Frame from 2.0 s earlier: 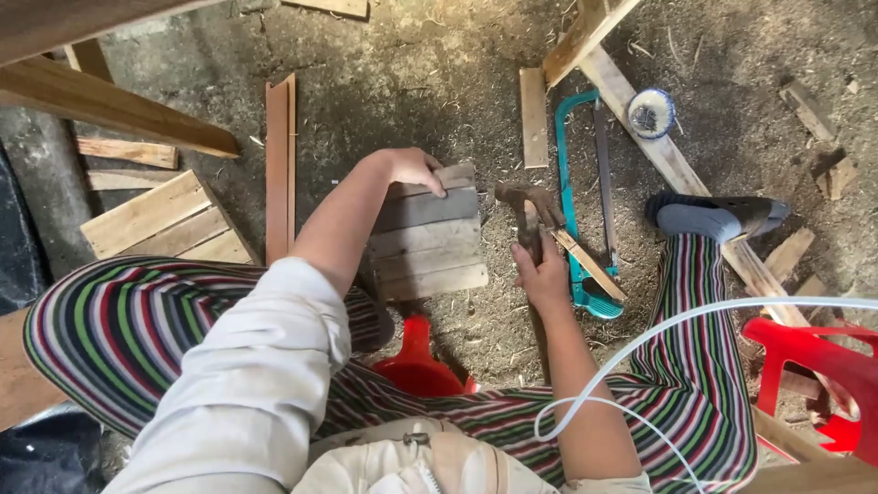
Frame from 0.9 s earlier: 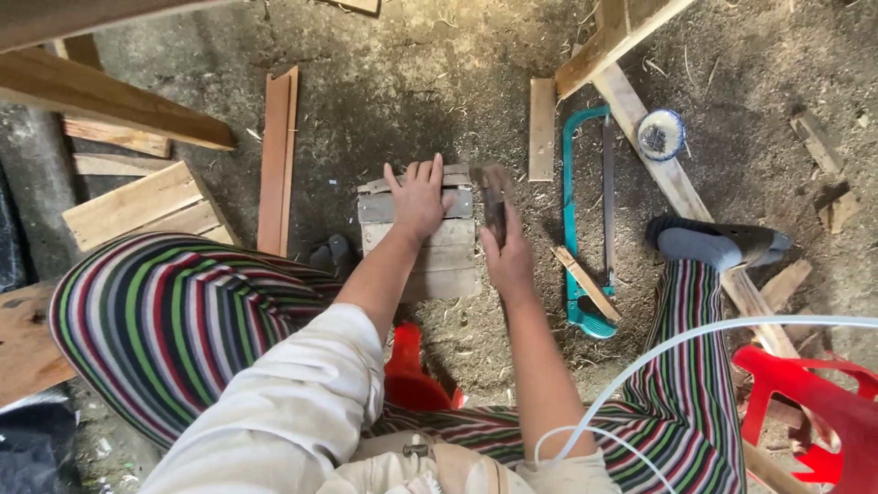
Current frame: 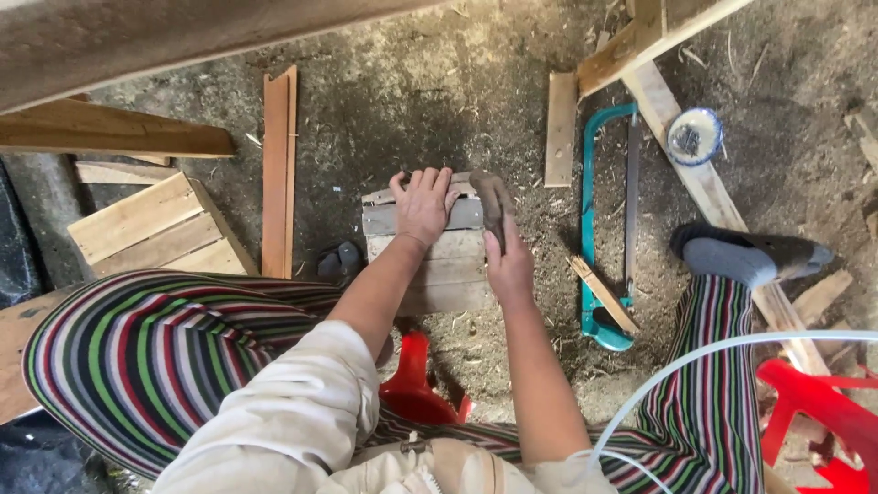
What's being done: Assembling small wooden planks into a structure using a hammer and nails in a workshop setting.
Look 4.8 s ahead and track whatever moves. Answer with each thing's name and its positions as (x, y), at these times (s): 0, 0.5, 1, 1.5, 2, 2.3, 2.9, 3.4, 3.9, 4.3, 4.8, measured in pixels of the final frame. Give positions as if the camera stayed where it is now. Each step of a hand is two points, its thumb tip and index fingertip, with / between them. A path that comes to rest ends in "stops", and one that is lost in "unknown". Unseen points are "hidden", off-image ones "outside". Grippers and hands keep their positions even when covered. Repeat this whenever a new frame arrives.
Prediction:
claw hammer with wooden handle: (499, 242) (511, 240) (512, 255) (468, 283) (459, 281) (463, 291) (465, 286) (466, 283) (465, 283) (465, 277) (469, 276)
left hand: (458, 193)/(447, 170) (457, 194)/(447, 171) (458, 195)/(448, 171) (434, 204)/(428, 169) (413, 234)/(404, 200) (418, 242)/(407, 209) (413, 242)/(409, 212) (422, 246)/(413, 217) (422, 229)/(417, 204) (443, 206)/(440, 175) (454, 200)/(456, 169)
right hand: (482, 233)/(500, 209) (498, 236)/(513, 208) (491, 250)/(508, 231) (458, 302)/(476, 273) (450, 310)/(467, 284) (454, 316)/(472, 287) (456, 311)/(471, 285) (460, 307)/(473, 289) (456, 305)/(471, 280) (460, 303)/(473, 276) (464, 300)/(474, 272)

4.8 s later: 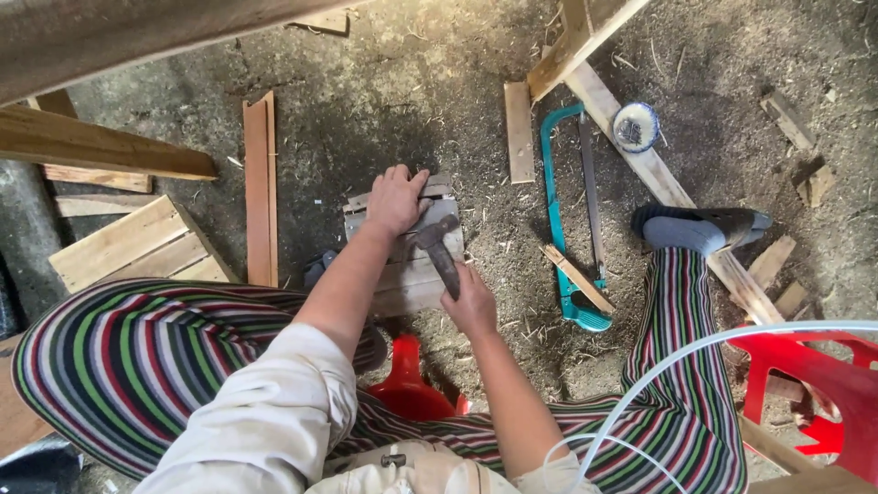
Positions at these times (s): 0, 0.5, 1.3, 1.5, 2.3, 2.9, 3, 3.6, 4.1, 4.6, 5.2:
claw hammer with wooden handle: (449, 272) (474, 242) (485, 227) (475, 227) (492, 216) (478, 223) (478, 219) (492, 230) (475, 246) (518, 262) (531, 249)
thin short wooden slat: (401, 198) (400, 198) (399, 196) (399, 197) (405, 186) (406, 189) (405, 189) (405, 194) (431, 226) stops
left hand: (428, 203)/(426, 175) (430, 201)/(425, 181) (429, 198)/(420, 181) (429, 199)/(421, 183) (433, 183)/(418, 186) (431, 186)/(420, 180) (430, 187)/(421, 180) (428, 197)/(422, 181) (430, 195)/(428, 171) (432, 196)/(432, 170) (437, 213)/(413, 173)
right hand: (446, 295)/(453, 268) (455, 254)/(467, 230) (463, 235)/(481, 230) (458, 233)/(477, 233) (462, 208)/(480, 206) (451, 217)/(471, 214) (454, 216)/(477, 216) (471, 231)/(490, 233) (464, 262)/(472, 214) (524, 235)/(510, 217) (507, 232)/(510, 214)

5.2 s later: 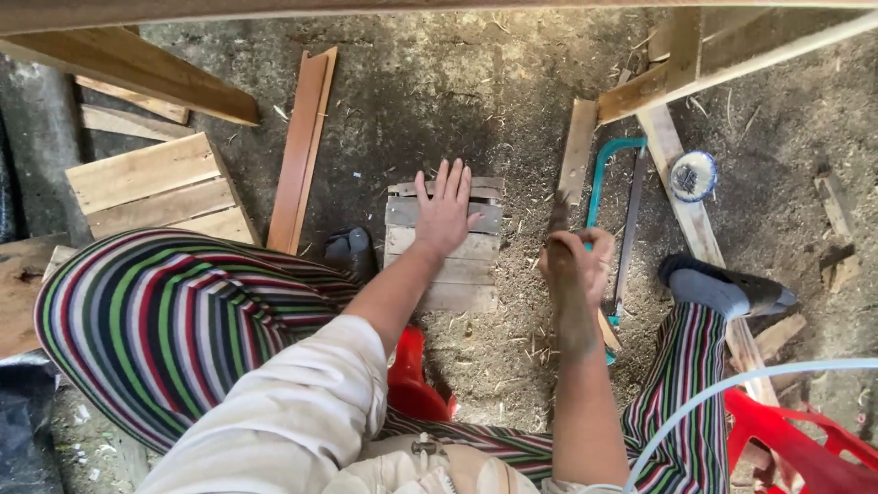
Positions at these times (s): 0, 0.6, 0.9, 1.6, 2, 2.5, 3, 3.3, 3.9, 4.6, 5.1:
claw hammer with wooden handle: (565, 274) (582, 178) (559, 177) (570, 200) (579, 200) (619, 223) (623, 219) (620, 235) (611, 284) (618, 310) (530, 373)
left hand: (480, 216)/(467, 170) (471, 204)/(471, 173) (479, 215)/(479, 185) (494, 241)/(501, 219) (494, 236)/(499, 220) (496, 241)/(499, 219) (497, 242)/(499, 218) (497, 242)/(498, 218) (501, 263)/(517, 218) (503, 243)/(516, 226) (496, 241)/(505, 224)
right hand: (544, 251)/(554, 236) (540, 194)/(582, 163) (526, 199)/(561, 176) (544, 216)/(569, 215) (549, 210)/(575, 207) (592, 218)/(629, 223) (601, 212)/(625, 213) (593, 226)/(607, 222) (585, 281)/(594, 286) (602, 302)/(609, 308) (537, 364)/(531, 340)

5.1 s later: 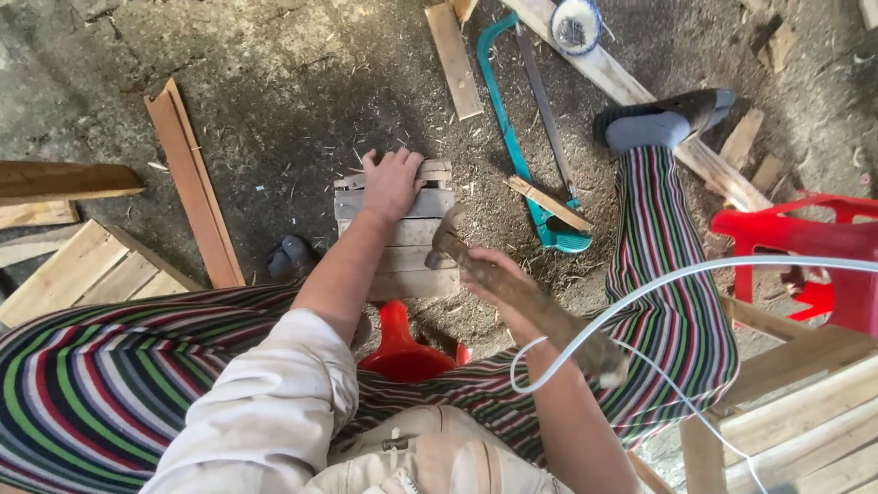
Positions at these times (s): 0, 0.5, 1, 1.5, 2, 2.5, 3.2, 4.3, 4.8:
claw hammer with wooden handle: (505, 288) (510, 306) (548, 209) (525, 209) (476, 240) stops
left hand: (420, 184)/(419, 164) (416, 182)/(419, 165) (422, 177)/(428, 164) (419, 176)/(412, 163) (406, 179)/(393, 166) (408, 187)/(400, 186) (417, 191)/(408, 191) (410, 186)/(393, 181) (407, 176)/(400, 177)
right hand: (480, 274)/(474, 255) (491, 283)/(481, 271) (549, 170)/(554, 155) (510, 205)/(534, 185) (444, 215)/(470, 186) (410, 205)/(446, 175) (390, 235)/(429, 200) (404, 222)/(439, 173) (411, 218)/(446, 169)

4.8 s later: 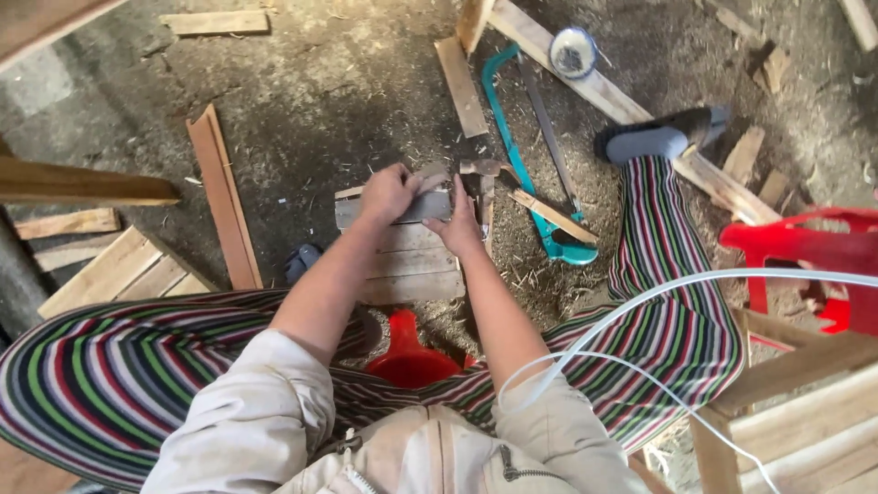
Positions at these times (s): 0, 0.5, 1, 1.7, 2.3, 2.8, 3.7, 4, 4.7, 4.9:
claw hammer with wooden handle: (487, 231) (487, 231) (487, 231) (487, 231) (485, 232) (503, 208) (496, 227) (472, 243) (463, 262) (463, 262)
small slatted wooden structure: (401, 240) (404, 236) (402, 234) (379, 223) (345, 167) (340, 171) (346, 168) (313, 181) (346, 165) (350, 165)
thin short wooden slat: (398, 188) (399, 187) (400, 186) (382, 197) (362, 209) (362, 209) (362, 209) (365, 207) (373, 203) (374, 200)
left hand: (417, 181)/(412, 183) (433, 191)/(411, 170) (419, 196)/(418, 175) (394, 233)/(405, 175) (366, 195)/(370, 135) (362, 178)/(371, 137) (367, 210)/(372, 126) (417, 271)/(427, 243) (363, 192)/(368, 128) (354, 196)/(357, 125)
right hand: (421, 222)/(454, 177) (425, 224)/(455, 179) (427, 231)/(451, 170) (420, 240)/(452, 165) (469, 239)/(482, 231) (501, 226)/(506, 201) (483, 253)/(495, 242) (460, 260)/(470, 248) (405, 203)/(440, 178) (391, 185)/(430, 172)

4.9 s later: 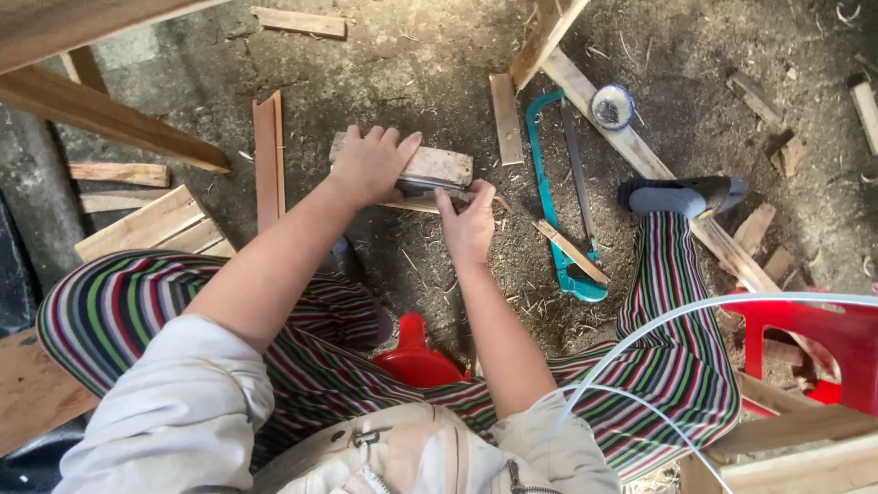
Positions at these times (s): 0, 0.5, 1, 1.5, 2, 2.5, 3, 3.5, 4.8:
small slatted wooden structure: (402, 169) (400, 164) (410, 187) (409, 205) (405, 207) (404, 218) stops
thin short wooden slat: (416, 204) (410, 218) (444, 228) (444, 226) (426, 242) (421, 245) (445, 211) (449, 204) (452, 232)
left hand: (399, 197)/(417, 134) (403, 187)/(405, 140) (422, 194)/(404, 159) (414, 182)/(400, 164) (429, 182)/(427, 132) (435, 187)/(434, 158) (452, 229)/(450, 202) (461, 231)/(460, 213) (460, 257)/(461, 258)
right hand: (436, 193)/(472, 189) (465, 202)/(462, 200) (484, 213)/(495, 203) (478, 224)/(475, 208) (458, 237)/(462, 228) (450, 244)/(451, 235) (476, 216)/(479, 209) (480, 222)/(482, 206) (483, 221)/(470, 239)

